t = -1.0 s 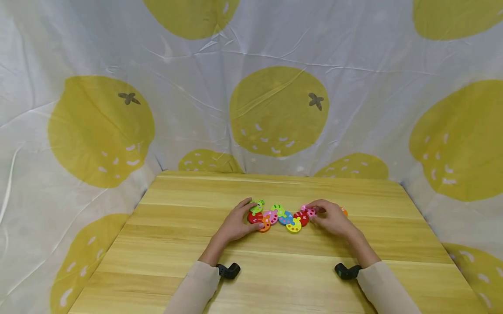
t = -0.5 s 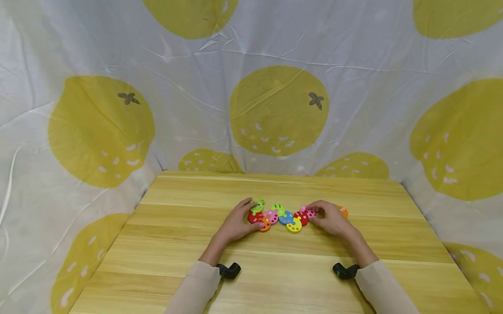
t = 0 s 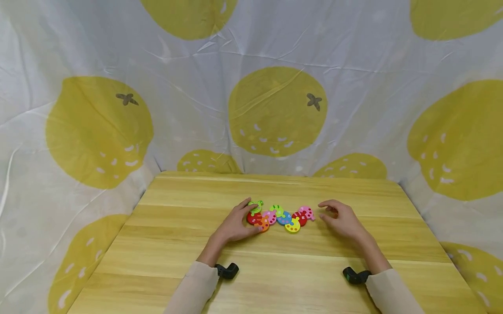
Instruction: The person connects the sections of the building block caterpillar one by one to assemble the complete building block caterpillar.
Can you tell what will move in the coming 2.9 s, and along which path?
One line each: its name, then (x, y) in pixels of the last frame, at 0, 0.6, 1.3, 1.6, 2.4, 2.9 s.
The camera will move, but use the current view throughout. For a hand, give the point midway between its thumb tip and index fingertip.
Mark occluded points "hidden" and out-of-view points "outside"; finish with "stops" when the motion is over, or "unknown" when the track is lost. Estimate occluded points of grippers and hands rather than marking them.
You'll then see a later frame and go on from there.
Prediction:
orange caterpillar block: (341, 212) (340, 212) (339, 212) (340, 214) (333, 213) (320, 212)
right hand: (315, 212) (334, 213) (335, 214) (332, 214) (326, 214) (315, 214)

